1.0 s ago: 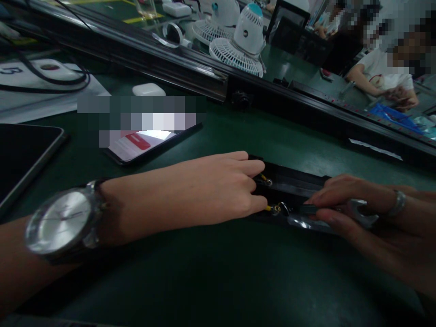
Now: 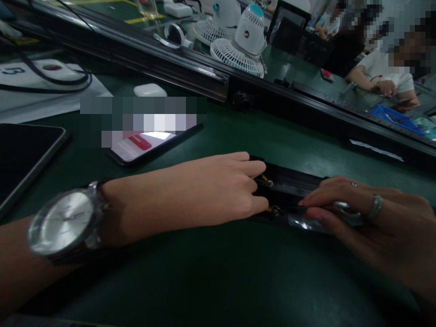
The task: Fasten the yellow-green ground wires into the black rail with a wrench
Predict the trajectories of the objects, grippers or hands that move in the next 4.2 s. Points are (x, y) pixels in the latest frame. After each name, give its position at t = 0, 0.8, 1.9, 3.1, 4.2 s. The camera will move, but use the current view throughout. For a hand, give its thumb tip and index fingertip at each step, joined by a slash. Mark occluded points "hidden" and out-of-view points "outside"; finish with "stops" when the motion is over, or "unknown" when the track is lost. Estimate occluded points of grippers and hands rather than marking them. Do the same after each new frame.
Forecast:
silver open-end wrench: (319, 210) (332, 205) (323, 207) (339, 197) (339, 213)
right hand: (313, 207)/(311, 214) (329, 201)/(326, 202) (320, 196)/(318, 204) (338, 180)/(334, 196) (307, 216)/(308, 214)

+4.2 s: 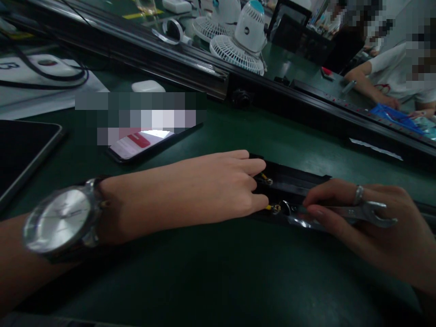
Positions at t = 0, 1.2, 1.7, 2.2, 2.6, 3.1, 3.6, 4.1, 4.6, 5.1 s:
silver open-end wrench: (339, 212) (323, 210) (336, 206) (334, 209) (329, 212) (325, 213) (344, 203) (335, 210) (327, 213) (325, 210)
right hand: (306, 214)/(308, 212) (301, 215)/(297, 211) (310, 199)/(311, 204) (304, 199)/(310, 206) (298, 207)/(306, 214) (302, 216)/(306, 223) (312, 195)/(317, 202) (310, 204)/(312, 210) (304, 209)/(308, 220) (303, 208)/(306, 214)

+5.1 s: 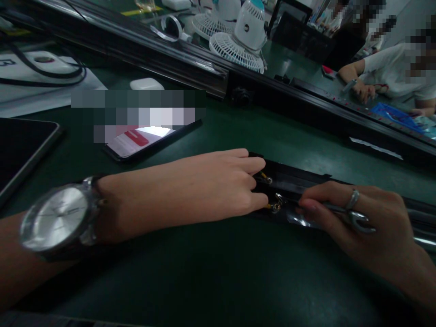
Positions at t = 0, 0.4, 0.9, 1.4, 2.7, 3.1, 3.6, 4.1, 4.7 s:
silver open-end wrench: (324, 209) (337, 211) (328, 216) (325, 216) (348, 200) (351, 180) (343, 165) (340, 166) (336, 168)
left hand: (246, 204)/(247, 210) (245, 204)/(247, 210) (246, 205)/(247, 210) (246, 203)/(249, 212) (246, 194)/(254, 197) (273, 204)/(274, 205) (269, 209)/(270, 216) (276, 203)/(277, 206) (275, 204)/(275, 205)
right hand: (302, 207)/(305, 212) (311, 204)/(316, 214) (303, 213)/(309, 222) (302, 214)/(311, 228) (325, 194)/(326, 206) (342, 163)/(332, 178) (332, 149)/(329, 169) (334, 149)/(327, 167) (330, 151)/(324, 168)

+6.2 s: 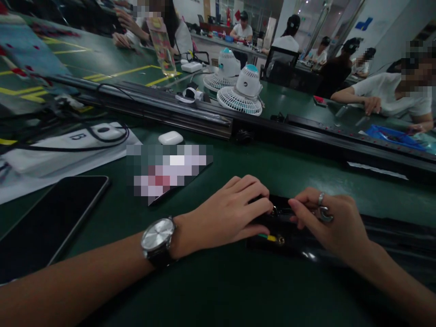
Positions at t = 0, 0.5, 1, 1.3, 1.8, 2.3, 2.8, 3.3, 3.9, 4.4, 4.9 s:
silver open-end wrench: (302, 212) (298, 207) (299, 209) (299, 209) (300, 212) (303, 209) (308, 203) (306, 201) (304, 197) (299, 196) (307, 194)
left hand: (264, 230)/(268, 214) (262, 224)/(264, 204) (263, 223)/(262, 204) (264, 223)/(263, 203) (263, 223)/(262, 205) (263, 223)/(261, 206) (276, 239)/(282, 211) (285, 245)/(287, 206) (283, 244)/(288, 204) (284, 246)/(286, 203) (285, 254)/(295, 195)
right hand: (290, 204)/(292, 213) (288, 194)/(294, 209) (285, 197)/(292, 211) (287, 197)/(299, 216) (289, 205)/(301, 221) (295, 220)/(293, 219) (295, 215)/(298, 215) (292, 209)/(295, 211) (291, 199)/(293, 197) (287, 200)/(292, 206) (291, 194)/(294, 200)

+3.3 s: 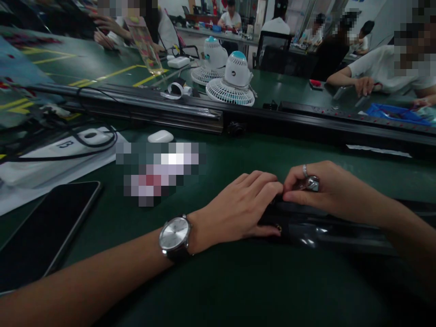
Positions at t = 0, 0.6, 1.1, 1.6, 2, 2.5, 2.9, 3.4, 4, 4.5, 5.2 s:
silver open-end wrench: (298, 189) (296, 185) (292, 185) (298, 181) (294, 185) (293, 184) (288, 179) (287, 177) (290, 186) (293, 185) (290, 189)
left hand: (281, 235)/(280, 196) (279, 234)/(281, 193) (280, 236)/(280, 193) (281, 244)/(287, 184) (279, 242)/(291, 172) (278, 235)/(290, 171) (278, 238)/(289, 170) (279, 239)/(283, 165) (282, 242)/(278, 161) (279, 243)/(287, 167) (277, 233)/(290, 169)
right hand: (284, 198)/(287, 201) (283, 188)/(285, 186) (279, 190)/(285, 195) (282, 183)/(287, 189) (278, 188)/(283, 196) (279, 188)/(281, 198) (282, 184)/(281, 196) (284, 184)/(279, 196) (281, 194)/(280, 206) (286, 194)/(279, 202) (287, 198)/(277, 201)

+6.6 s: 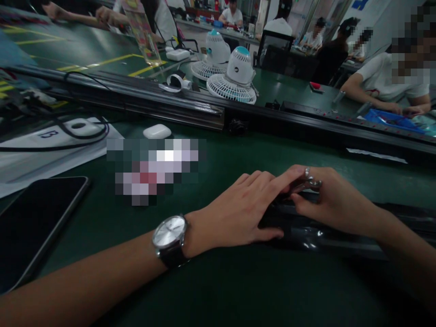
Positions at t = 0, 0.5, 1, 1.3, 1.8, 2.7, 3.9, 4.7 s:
left hand: (283, 239)/(299, 171) (278, 236)/(302, 174) (276, 237)/(300, 175) (268, 231)/(288, 176) (267, 229)/(285, 182) (270, 236)/(285, 173) (269, 234)/(285, 177) (279, 242)/(293, 179)
right hand: (295, 199)/(286, 198) (297, 197)/(291, 198) (291, 192)/(288, 195) (282, 186)/(280, 190) (291, 181)/(292, 190) (289, 198)/(291, 202) (287, 197)/(290, 202) (291, 209)/(287, 205)

